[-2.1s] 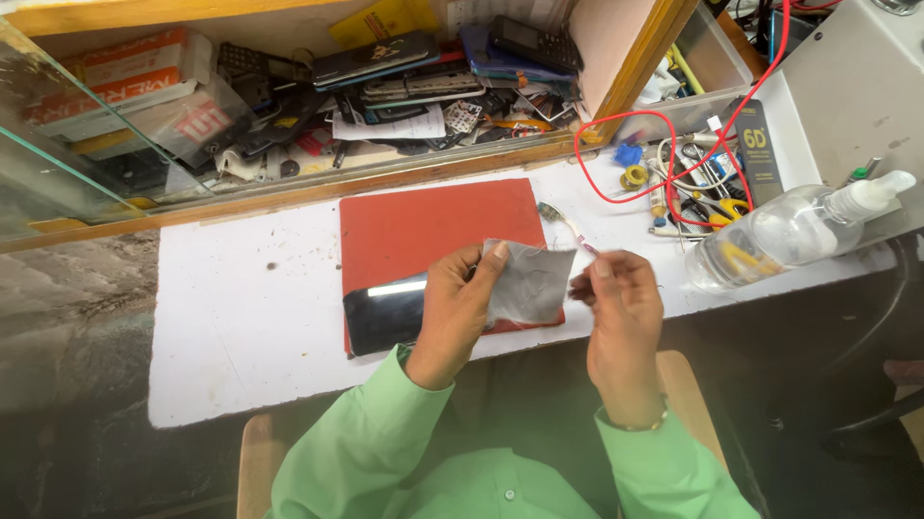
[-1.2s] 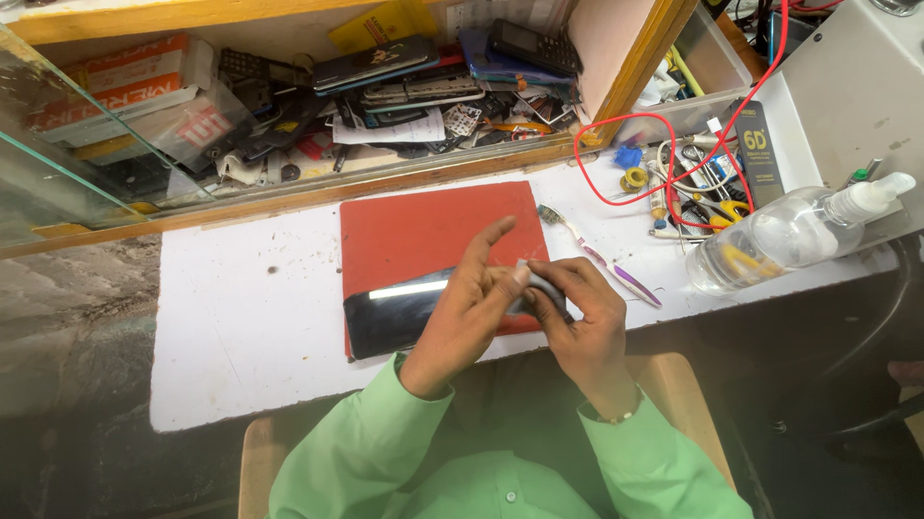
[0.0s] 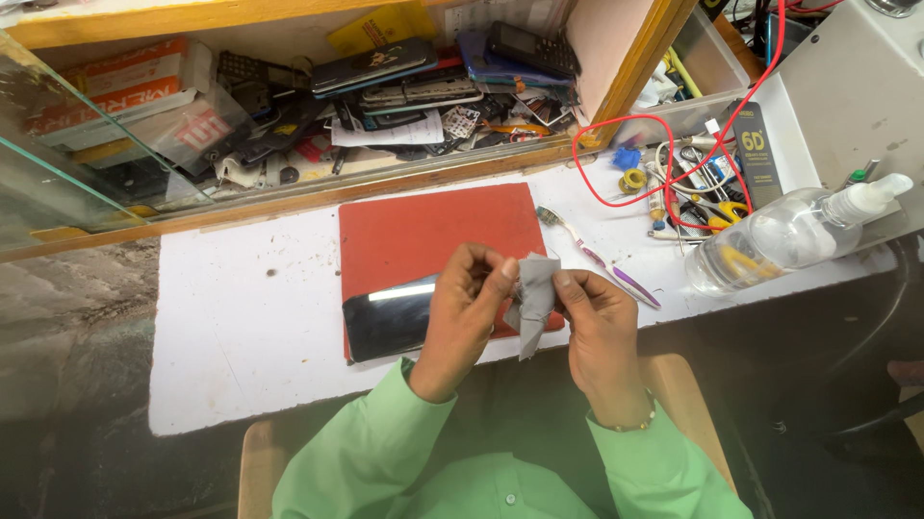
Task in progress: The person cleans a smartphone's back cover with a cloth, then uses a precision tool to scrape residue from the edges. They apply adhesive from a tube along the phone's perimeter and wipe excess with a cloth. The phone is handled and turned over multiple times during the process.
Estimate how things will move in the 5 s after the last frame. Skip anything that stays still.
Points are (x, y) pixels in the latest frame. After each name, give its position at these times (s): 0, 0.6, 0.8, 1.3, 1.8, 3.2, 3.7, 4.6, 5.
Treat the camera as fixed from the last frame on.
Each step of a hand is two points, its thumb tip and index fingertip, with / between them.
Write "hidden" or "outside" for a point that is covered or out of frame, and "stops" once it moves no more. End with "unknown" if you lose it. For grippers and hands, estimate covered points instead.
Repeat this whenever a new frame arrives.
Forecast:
grey cleaning cloth: (533, 297) (531, 291) (536, 297) (537, 306) (547, 294) (882, 217) (911, 219) (817, 286) (630, 303)
clear spray bottle: (780, 238) (780, 238) (780, 238) (780, 238) (780, 238) (814, 230) (810, 229) (782, 237) (782, 237)
left hand: (509, 264)/(507, 270) (525, 273)/(511, 254) (533, 280)/(530, 262) (529, 286)/(542, 267) (536, 281)/(538, 273) (841, 269)/(800, 182) (855, 265)/(806, 182) (751, 277)/(742, 248) (635, 308)/(633, 292)
right hand: (563, 280)/(547, 282) (569, 285)/(546, 280) (564, 286)/(558, 278) (561, 308)/(558, 298) (575, 295)/(579, 262) (907, 174)/(911, 185) outside (855, 272)/(843, 253) (645, 320)/(649, 307)

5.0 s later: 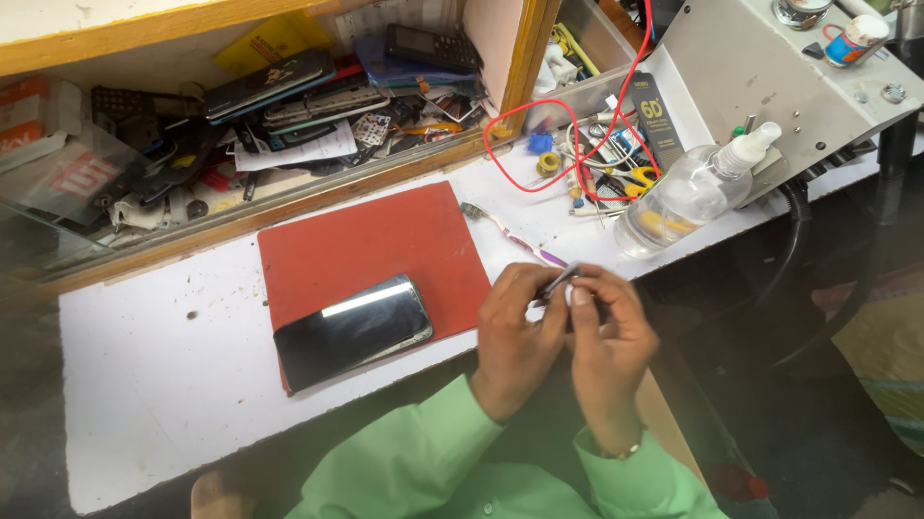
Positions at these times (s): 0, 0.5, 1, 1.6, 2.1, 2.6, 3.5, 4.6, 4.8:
grey cleaning cloth: (559, 283) (523, 301) (486, 320) (372, 355) (380, 353) (390, 340) (474, 309) (473, 299) (456, 300)
silver precision screwdriver: hidden hidden hidden hidden hidden (738, 337) (519, 291) (509, 297) (486, 318)
left hand: (564, 287)/(559, 272) (511, 348)/(526, 301) (476, 331)/(482, 306) (360, 351)/(366, 338) (373, 347)/(379, 336) (375, 330)/(377, 316) (427, 331)/(405, 278) (428, 338)/(399, 272) (420, 334)/(394, 263)
right hand: (575, 297)/(577, 284) (531, 318)/(531, 313) (501, 344)/(488, 323) (779, 160)/(788, 145) unknown

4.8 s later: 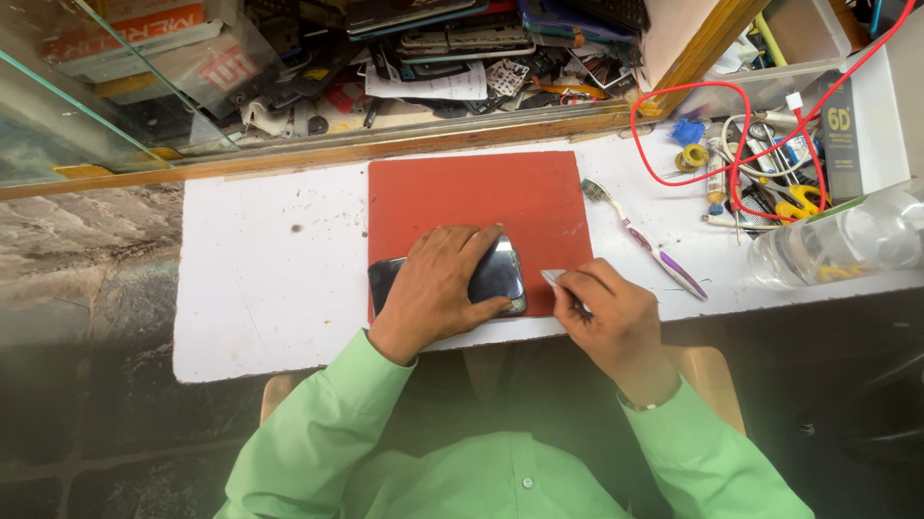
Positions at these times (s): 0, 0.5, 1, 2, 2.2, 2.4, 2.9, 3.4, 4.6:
grey cleaning cloth: (556, 281) (538, 280) (534, 275) (545, 292) (545, 292) (545, 292) (537, 285) stops
silver precision screwdriver: (580, 307) hidden hidden (639, 297) (583, 295) (587, 296) (579, 303) (581, 301) (588, 306)
left hand: (503, 304)/(497, 226) (501, 280)/(482, 218) (506, 300)/(502, 263) (515, 320)/(519, 283) (516, 320)/(518, 283) (517, 321)/(517, 284) (516, 321)/(516, 285) (515, 322)/(515, 286) (535, 307)/(528, 290)
right hand: (561, 282)/(563, 276) (543, 290)/(544, 283) (534, 302)/(531, 283) (625, 272)/(591, 276) (567, 293)/(561, 280) (561, 296)/(559, 280) (552, 303)/(548, 282) (554, 299)/(551, 279) (560, 304)/(556, 282)

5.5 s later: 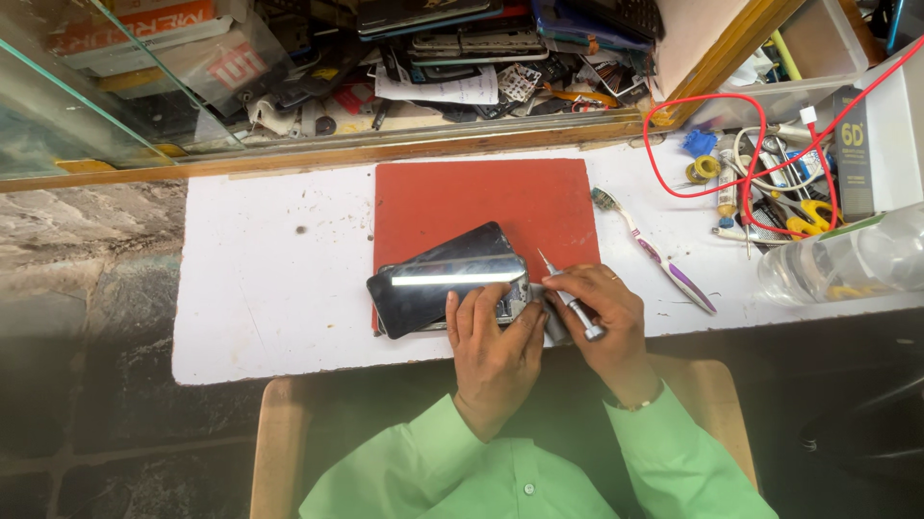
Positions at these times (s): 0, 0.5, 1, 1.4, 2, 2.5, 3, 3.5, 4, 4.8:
grey cleaning cloth: (546, 310) (537, 309) (544, 311) (539, 310) (539, 308) (543, 316) (540, 313) (542, 313) (541, 315) (521, 327)
silver precision screwdriver: (570, 300) (569, 302) (593, 314) (583, 313) (584, 311) (590, 313) (586, 315) (589, 312) (576, 305) (584, 340)
left hand: (541, 319)/(536, 301) (533, 311)/(519, 297) (524, 306)/(514, 303) (525, 308)/(515, 305) (525, 306)/(516, 296) (527, 310)/(522, 304) (526, 312)/(518, 297) (527, 312)/(519, 298) (533, 315)/(522, 299) (519, 314)/(516, 308)
right hand: (553, 299)/(548, 275) (546, 301)/(544, 278) (572, 317)/(567, 292) (563, 313)/(558, 289) (565, 312)/(558, 288) (566, 314)/(562, 290) (563, 314)/(557, 291) (565, 312)/(560, 288) (556, 296)/(554, 278) (562, 327)/(564, 309)

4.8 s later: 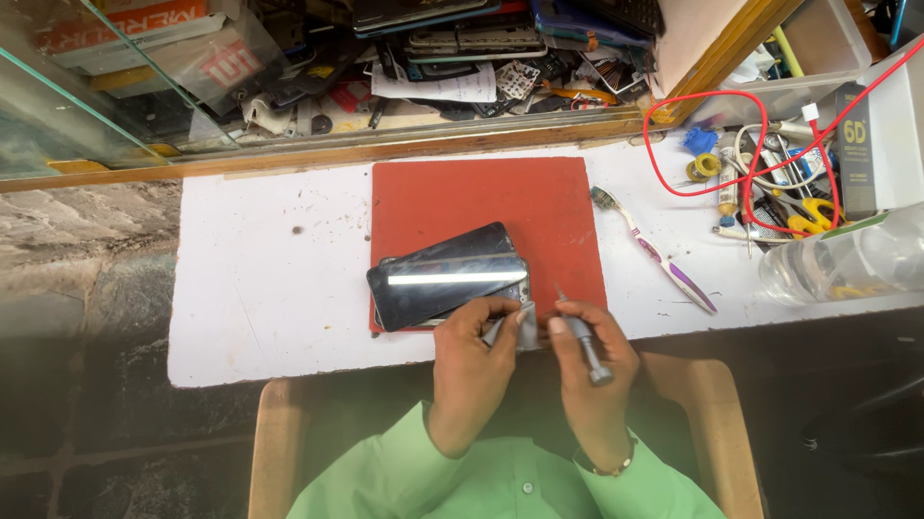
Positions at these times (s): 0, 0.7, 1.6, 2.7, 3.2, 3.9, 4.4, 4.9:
grey cleaning cloth: (520, 327) (524, 303) (525, 303) (563, 296) (546, 246) (559, 307) (553, 308) (541, 275)
silver precision screwdriver: (583, 340) (581, 332) (578, 329) (601, 275) (556, 276) (572, 270) (552, 255) (550, 307)
left hand: (518, 314)/(515, 308) (516, 296)/(514, 294) (518, 295)/(516, 289) (517, 286)/(499, 207) (526, 311)/(517, 227) (522, 320)/(528, 229) (525, 322)/(534, 232) (523, 321)/(527, 235)
right hand: (562, 327)/(563, 309) (555, 323)/(554, 299) (557, 321)/(554, 301) (572, 279)/(565, 273) (561, 276)/(543, 257) (551, 277)/(545, 276) (543, 271)/(539, 280) (556, 294)/(545, 269)

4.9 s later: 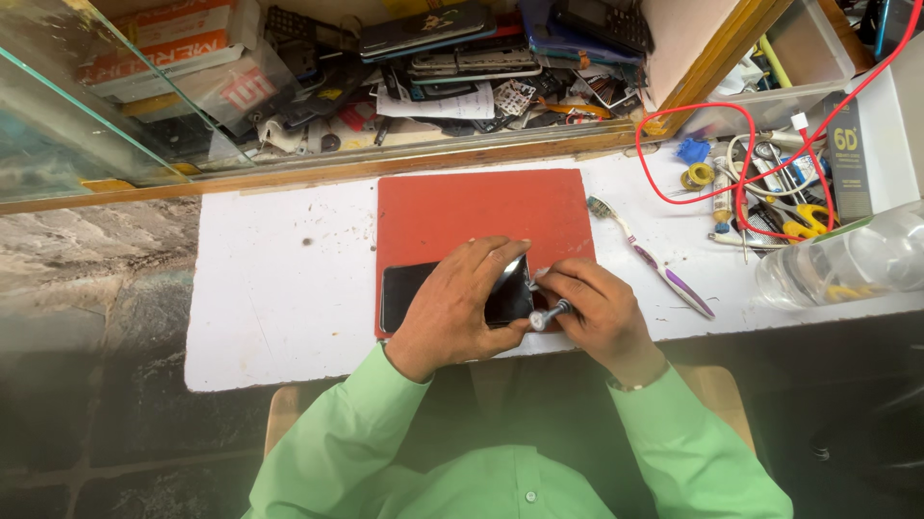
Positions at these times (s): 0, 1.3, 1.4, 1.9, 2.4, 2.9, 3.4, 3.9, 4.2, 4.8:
grey cleaning cloth: (540, 283) (551, 279) (555, 274) stops
silver precision screwdriver: (550, 313) (564, 328) (581, 331) (592, 325) (588, 319) (589, 317) (588, 317) (589, 315) (589, 315) (613, 282)
left hand: (522, 327)/(524, 243) (538, 274)/(533, 268) (538, 271)/(534, 266) (538, 271)/(538, 263) (539, 273)/(539, 264) stops
right hand: (555, 301)/(544, 276) (547, 292)/(563, 273) (567, 292)/(584, 274) (598, 311)/(579, 307) (578, 298)/(563, 290) (577, 299)/(566, 292) (578, 300)/(565, 292) (577, 297)/(564, 292) (579, 299)/(563, 292) (562, 281)/(586, 297)

